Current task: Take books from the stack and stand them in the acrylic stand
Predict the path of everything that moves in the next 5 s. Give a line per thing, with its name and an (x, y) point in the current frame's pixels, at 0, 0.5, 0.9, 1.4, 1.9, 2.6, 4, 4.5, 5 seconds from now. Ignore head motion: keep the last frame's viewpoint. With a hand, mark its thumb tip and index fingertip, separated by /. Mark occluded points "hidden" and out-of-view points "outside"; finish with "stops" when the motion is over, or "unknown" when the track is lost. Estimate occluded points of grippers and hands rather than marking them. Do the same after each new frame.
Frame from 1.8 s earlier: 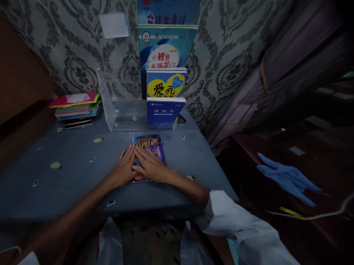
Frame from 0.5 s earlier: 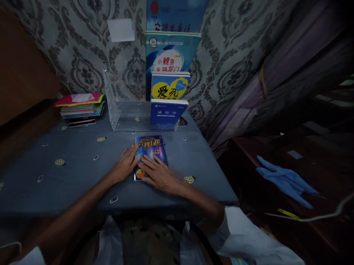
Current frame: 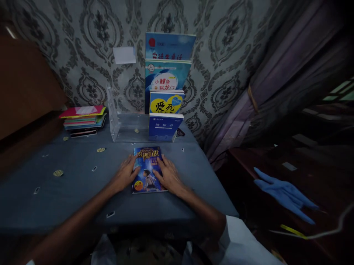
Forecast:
dark blue book with gold title: (148, 169) (147, 169) (153, 165) (156, 158) (167, 131) (164, 127) stops
left hand: (139, 167)/(138, 155) (142, 151)/(141, 151) (145, 139)/(149, 144) (146, 154)/(146, 153) (151, 131)/(152, 125) (153, 127)/(151, 120) (150, 128)/(149, 120) (149, 130)/(148, 120) unknown
right hand: (153, 170)/(156, 158) (154, 170)/(156, 158) (163, 159)/(166, 148) (171, 163)/(168, 156) unknown

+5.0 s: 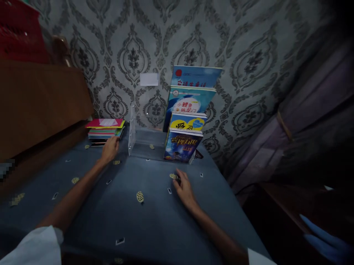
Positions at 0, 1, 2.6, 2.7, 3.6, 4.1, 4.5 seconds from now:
thin pink puzzle book: (105, 123) (104, 123) (97, 156) (98, 156) (112, 177) (122, 190) (151, 192)
right hand: (175, 180)/(174, 169) (172, 182)/(169, 176) (170, 182)/(166, 178) (170, 182)/(166, 178) (168, 184)/(163, 179) (168, 184)/(162, 178) (171, 183)/(165, 174)

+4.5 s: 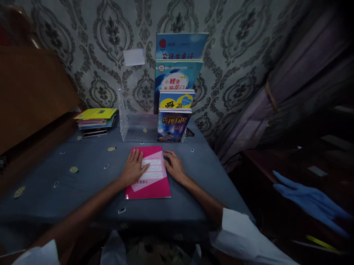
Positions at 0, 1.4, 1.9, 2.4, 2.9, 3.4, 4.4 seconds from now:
thin pink puzzle book: (148, 171) (157, 169) stops
left hand: (148, 164)/(143, 152) (142, 154)/(147, 150) (148, 155)/(149, 149) (161, 154)/(161, 146) (166, 153)/(169, 148) (165, 156)/(172, 152) (170, 191)/(183, 193)
right hand: (165, 160)/(160, 154) (160, 156)/(161, 148) (168, 151)/(165, 145) (170, 147)/(165, 143) (171, 146)/(167, 142) (171, 147)/(166, 143) (170, 151)/(166, 144)

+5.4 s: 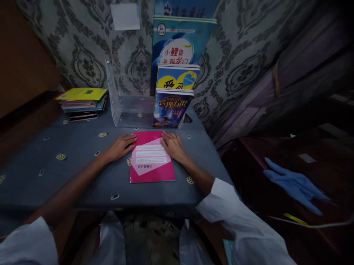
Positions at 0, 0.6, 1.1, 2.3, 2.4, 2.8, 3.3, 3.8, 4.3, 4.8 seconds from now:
thin pink puzzle book: (151, 155) (151, 155) (151, 155) (151, 155) (151, 155) (151, 156) (152, 155) (153, 157) (150, 157) (138, 149)
left hand: (135, 146)/(139, 140) (125, 186)/(137, 180) (124, 189)/(136, 183) (134, 168)/(139, 158) (137, 157)/(140, 148) (146, 141)/(147, 134) (166, 148)/(169, 140) (160, 151)/(160, 142) (151, 151)/(153, 142) (143, 141)/(150, 136)

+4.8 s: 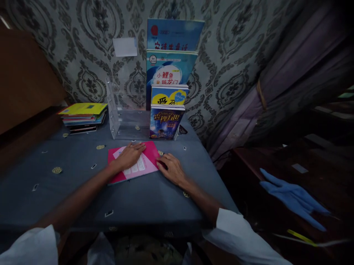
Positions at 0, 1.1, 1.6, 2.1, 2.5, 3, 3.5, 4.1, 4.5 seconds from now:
thin pink puzzle book: (134, 161) (133, 156) stops
left hand: (139, 153)/(147, 148) (151, 151)/(159, 147) (151, 173)/(162, 168) unknown
right hand: (157, 163)/(153, 160) (154, 170)/(154, 160) (155, 169)/(153, 153) (154, 169)/(152, 157) (154, 169)/(152, 157) (147, 159)/(145, 154) (143, 150)/(146, 141) (151, 166)/(151, 155) (150, 174)/(148, 165)

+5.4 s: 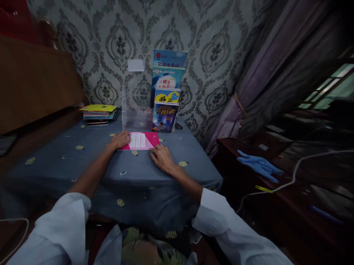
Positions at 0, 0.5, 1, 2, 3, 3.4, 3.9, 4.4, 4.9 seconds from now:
thin pink puzzle book: (139, 141) (140, 141) (140, 140) (147, 145) (148, 143) (147, 153) (149, 159) (157, 130) (156, 148)
left hand: (130, 138)/(130, 135) (131, 138)/(131, 135) (130, 138)/(129, 137) (148, 138)/(150, 134) (158, 166)/(166, 158) (157, 186)/(168, 171) (154, 171)/(163, 173) (164, 110)/(156, 113) (155, 128)/(155, 129)

